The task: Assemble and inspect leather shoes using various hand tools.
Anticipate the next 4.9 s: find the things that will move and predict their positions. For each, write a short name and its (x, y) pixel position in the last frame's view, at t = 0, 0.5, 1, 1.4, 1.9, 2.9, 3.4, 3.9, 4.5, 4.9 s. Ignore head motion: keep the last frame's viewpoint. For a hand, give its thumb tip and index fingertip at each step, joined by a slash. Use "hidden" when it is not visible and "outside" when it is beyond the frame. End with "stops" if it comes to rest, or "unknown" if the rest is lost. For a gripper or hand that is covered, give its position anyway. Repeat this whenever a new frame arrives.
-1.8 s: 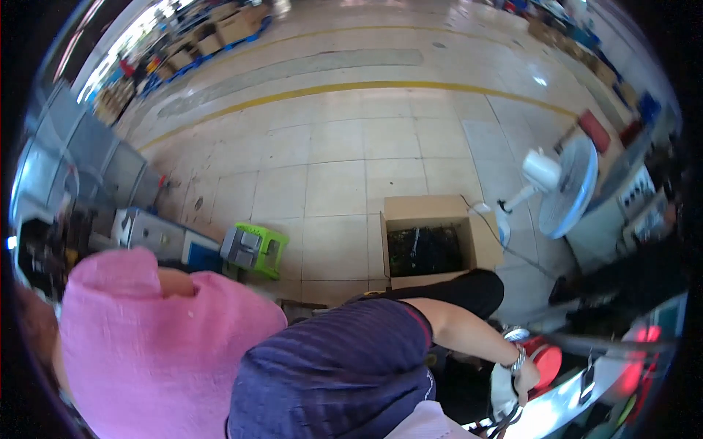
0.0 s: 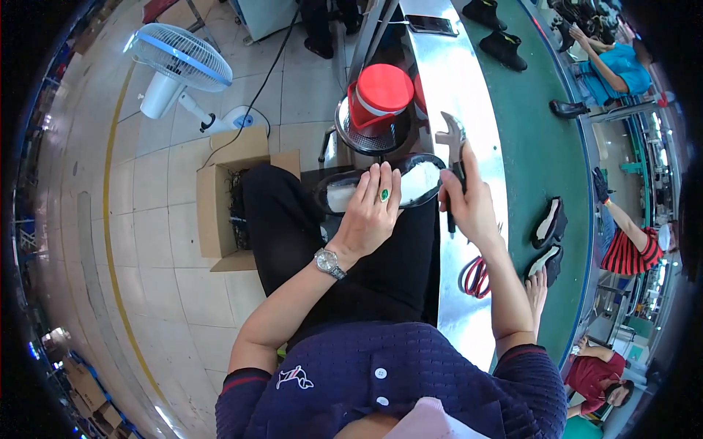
black leather ankle boot: (384, 184) (382, 187) (387, 183) (392, 185) (385, 186) (379, 182) (381, 179) (373, 189) (322, 229) (335, 232)
green-handled lasting pliers: (454, 162) (428, 168) (420, 173) (417, 214) (420, 217) (394, 171) (371, 173) (387, 150) (349, 239) (331, 244)
left hand: (396, 207)/(397, 173) (397, 203)/(394, 169) (400, 199)/(396, 170) (376, 178)/(374, 138) (368, 205)/(376, 171) (367, 195)/(369, 171) (353, 207)/(349, 170) (351, 213)/(334, 153) (299, 235)/(295, 229) (316, 251)/(309, 230)
right hand: (438, 186)/(450, 149) (430, 192)/(432, 150) (427, 196)/(429, 155) (408, 223)/(401, 199) (422, 229)/(416, 195) (407, 198)/(398, 149) (385, 198)/(385, 150) (400, 178)/(394, 136) (369, 264)/(350, 226) (366, 262)/(330, 231)

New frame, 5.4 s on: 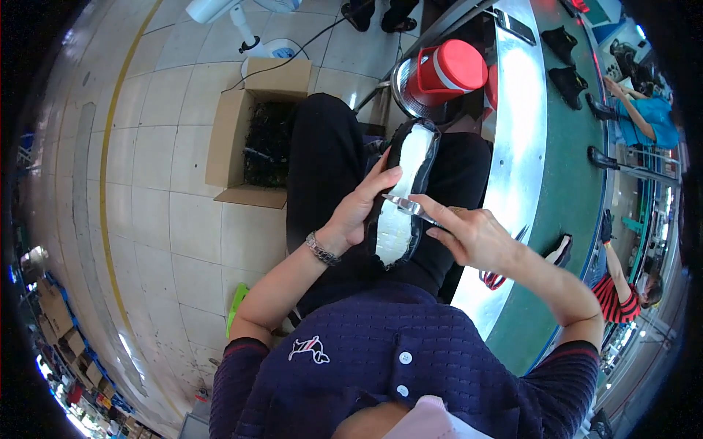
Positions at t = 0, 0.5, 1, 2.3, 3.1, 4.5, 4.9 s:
green-handled lasting pliers: (415, 210) (416, 143) (416, 145) (402, 229) (388, 208) (462, 229) (460, 226)
left hand: (396, 168)/(399, 151) (405, 174)/(399, 148) (402, 175)/(394, 150) (379, 198)/(380, 168) (375, 225)/(374, 174) (376, 197)/(398, 195) (419, 192)/(400, 155)
right hand: (437, 234)/(416, 196) (456, 164)/(419, 124) (432, 178)/(411, 133) (446, 216)/(396, 217) (432, 214)/(383, 185) (460, 256)/(467, 214) (451, 254)/(474, 209)

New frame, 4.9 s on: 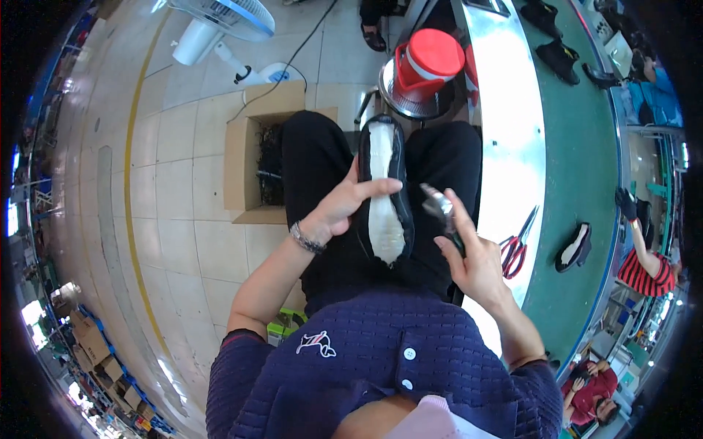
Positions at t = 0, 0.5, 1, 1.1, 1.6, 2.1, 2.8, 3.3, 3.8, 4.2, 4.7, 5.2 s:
black leather ankle boot: (384, 192) (386, 206) (387, 235) (391, 237) (382, 198) (381, 177) (573, 212) stops
black leather ankle boot: (558, 60) (558, 60) (558, 60) (558, 60) (558, 60) (558, 60) (558, 60) (558, 60) (577, 73) (639, 131) (403, 189) (365, 209)
green-handled lasting pliers: (443, 213) (482, 228) (436, 277) (438, 278) (453, 214) (510, 221) (510, 221) (510, 221) (510, 221) (510, 221) (510, 221) (507, 204)
left hand: (395, 185)/(381, 154) (394, 258)/(373, 166) (392, 281)/(384, 185) (395, 279)/(386, 188) (400, 250)/(377, 167) (393, 197)/(402, 173) (362, 211)/(363, 190) (351, 204)/(353, 195) (356, 198)/(359, 192) (446, 197)/(463, 139) (392, 249)/(376, 161) (364, 193)/(356, 179)
right hand: (442, 243)/(454, 193) (494, 229)/(472, 226) (427, 273)/(418, 288) (428, 271)/(424, 292) (452, 222)/(461, 225) (446, 246)/(459, 183) (569, 205)/(578, 202) (548, 74)/(557, 69) (572, 78)/(575, 82) (593, 116)/(588, 129) (492, 182)/(501, 164) (506, 214)/(513, 207)

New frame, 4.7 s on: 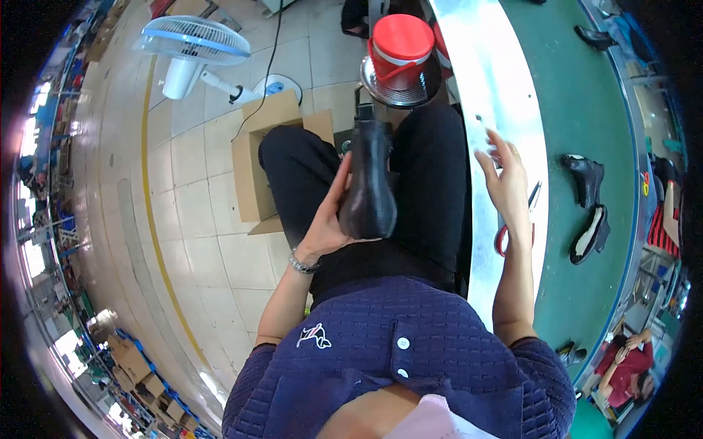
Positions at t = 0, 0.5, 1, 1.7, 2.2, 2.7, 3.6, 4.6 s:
black leather ankle boot: (368, 179) (339, 205) (348, 187) (363, 182) (360, 181) (363, 179) (361, 182) (362, 191)
green-handled lasting pliers: (497, 160) (510, 179) (433, 172) (393, 153) (393, 152) (390, 146) (348, 123) (502, 152)
black zip tie: hidden (320, 186) (330, 157) (355, 149) (353, 154) (353, 154) (349, 155) (342, 162)
left hand: (375, 241)/(347, 156) (337, 189)/(338, 176) (351, 154)/(331, 129) (352, 157)/(334, 127) (344, 130)/(340, 114) (341, 158)/(343, 129) (334, 158)/(337, 134) (329, 163)/(353, 130)
right hand: (479, 156)/(489, 135) (510, 189)/(518, 180) (428, 185)/(425, 150) (392, 157)/(393, 130) (384, 162)/(380, 132) (394, 165)/(386, 128) (382, 148)/(351, 99) (522, 233)/(536, 227)

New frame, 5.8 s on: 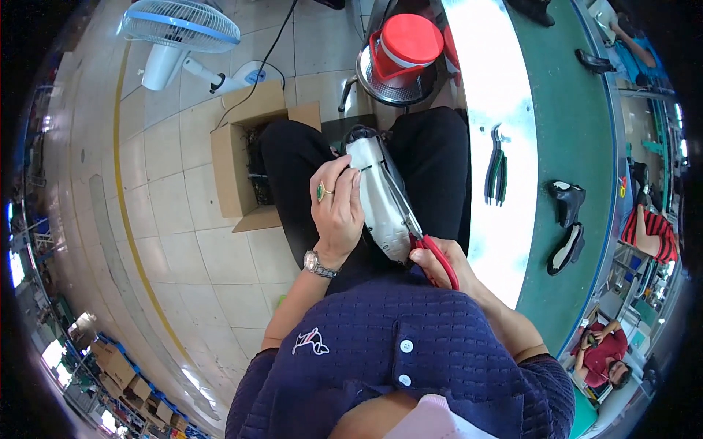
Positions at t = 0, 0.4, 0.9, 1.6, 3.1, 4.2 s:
black leather ankle boot: (380, 198) (382, 195) (382, 195) (419, 133) (415, 141) (413, 144)
green-handled lasting pliers: (497, 164) (497, 164) (497, 164) (497, 170) (453, 122) (453, 118)
red-handled scissors: (415, 228) (452, 207) (514, 175) (520, 177) stops
black zip tie: (367, 167) (204, 160) hidden hidden hidden hidden
left hand: (357, 173)/(356, 167) (193, 178)/(203, 161) (325, 172)/(316, 134) (430, 115)/(416, 109) (414, 164)/(423, 130) (418, 158)/(423, 135)
right hand: (416, 245)/(420, 266) (445, 227)/(445, 231) (511, 177)/(521, 174) (488, 169)/(488, 152) (462, 151)/(462, 109) (453, 154)/(455, 103)

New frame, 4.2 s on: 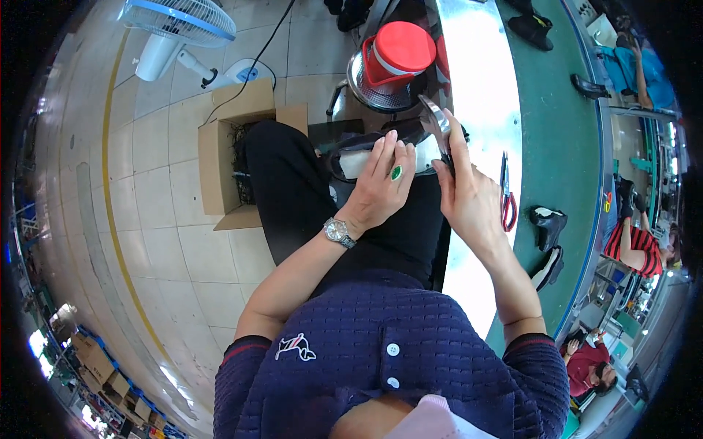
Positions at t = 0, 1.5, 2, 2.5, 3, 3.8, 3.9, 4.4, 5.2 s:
black leather ankle boot: (398, 156) (398, 149) (395, 146) (396, 145) (386, 168) (348, 199) (349, 199) (352, 204) (346, 204)
green-handled lasting pliers: (439, 132) (401, 139) (402, 124) (372, 134) (426, 114) (340, 217) (345, 219) (365, 219) (338, 176)
left hand: (402, 170)/(409, 147) (375, 170)/(381, 137) (381, 175)/(377, 146) (366, 180)/(345, 133) (362, 186)/(336, 115) (328, 221)/(317, 203) (331, 225)/(319, 201) (342, 195)/(340, 163) (343, 202)/(343, 166)
right hand: (438, 168)/(443, 117) (422, 172)/(413, 121) (408, 172)/(404, 117) (393, 174)/(387, 119) (435, 156)/(435, 112) (381, 243)/(347, 203) (384, 245)/(344, 206) (400, 242)/(358, 206) (372, 200)/(335, 163)

